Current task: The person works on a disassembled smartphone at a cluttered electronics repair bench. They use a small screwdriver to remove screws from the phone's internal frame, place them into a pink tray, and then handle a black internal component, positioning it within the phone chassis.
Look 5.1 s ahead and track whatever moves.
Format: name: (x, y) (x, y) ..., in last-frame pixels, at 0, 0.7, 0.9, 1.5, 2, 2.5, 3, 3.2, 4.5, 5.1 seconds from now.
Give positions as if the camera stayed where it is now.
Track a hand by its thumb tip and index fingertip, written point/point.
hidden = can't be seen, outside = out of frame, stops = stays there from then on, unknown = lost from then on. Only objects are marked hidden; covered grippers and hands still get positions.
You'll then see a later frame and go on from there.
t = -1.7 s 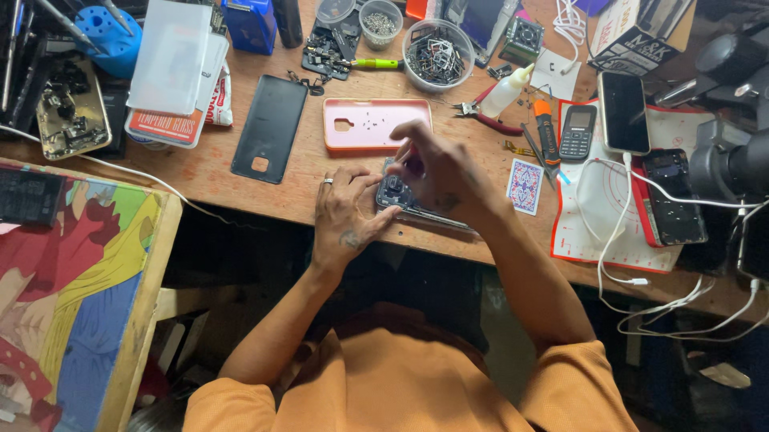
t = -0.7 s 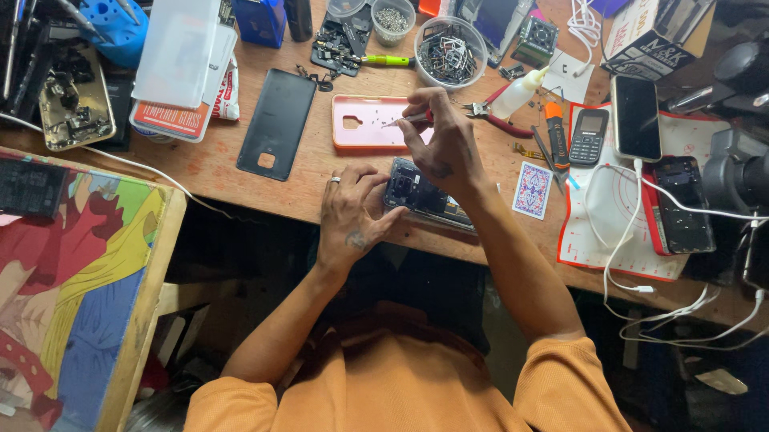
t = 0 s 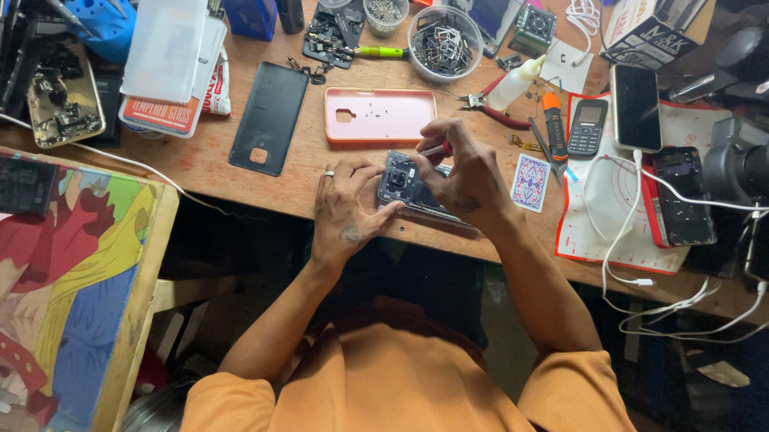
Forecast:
small red-handled screwdriver: (433, 151) (431, 153) (428, 153) (421, 153) (406, 153) (407, 150) (408, 148) (408, 148) (407, 150) (429, 108)
right hand: (416, 157)/(428, 132) (414, 161)/(424, 134) (411, 161)/(422, 132) (406, 159)/(413, 130) (413, 163)/(398, 136) (389, 158)/(401, 126) (395, 149)/(398, 118) (387, 153)/(394, 133) (391, 153)/(402, 127) (414, 110)/(433, 85)

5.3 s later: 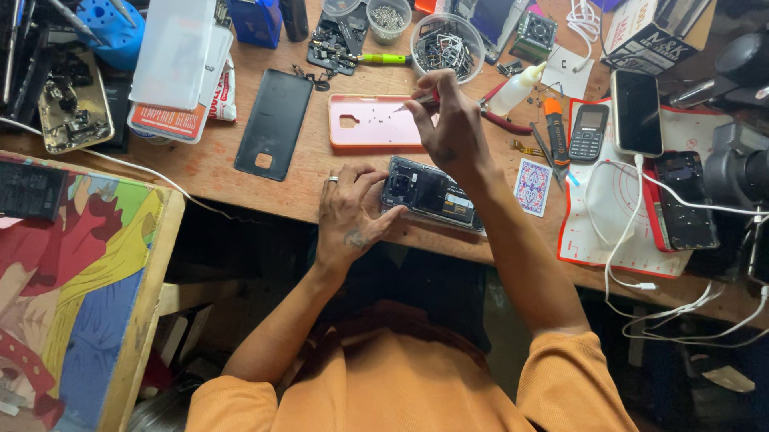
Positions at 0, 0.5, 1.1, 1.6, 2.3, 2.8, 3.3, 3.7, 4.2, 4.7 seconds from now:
small red-handled screwdriver: (422, 102) (418, 104) (448, 156) (449, 162) (447, 162) (444, 161) (429, 156) stops
right hand: (409, 100)/(424, 84) (407, 104)/(421, 88) (436, 159)/(456, 140) (431, 165)/(448, 146) (431, 166)/(447, 147) (426, 168)/(441, 148) (420, 164)/(421, 123) (407, 151)/(411, 125) (419, 153)/(407, 122) (403, 155)/(405, 134)

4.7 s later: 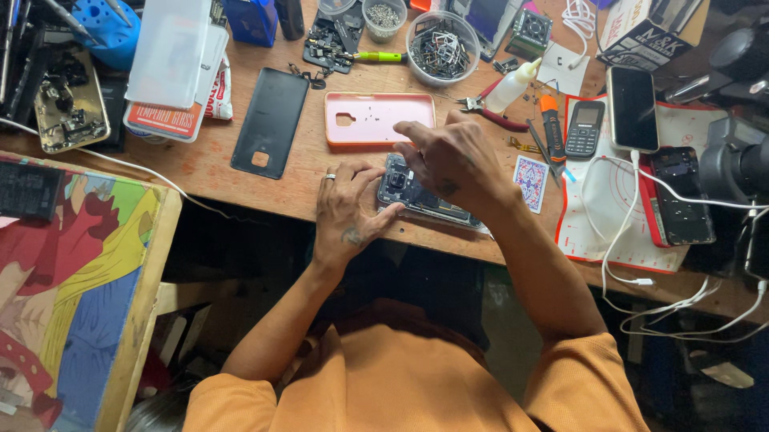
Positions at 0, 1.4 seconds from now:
small red-handled screwdriver: (418, 150) (406, 104)
right hand: (398, 152)/(400, 130) (401, 104)/(409, 78)

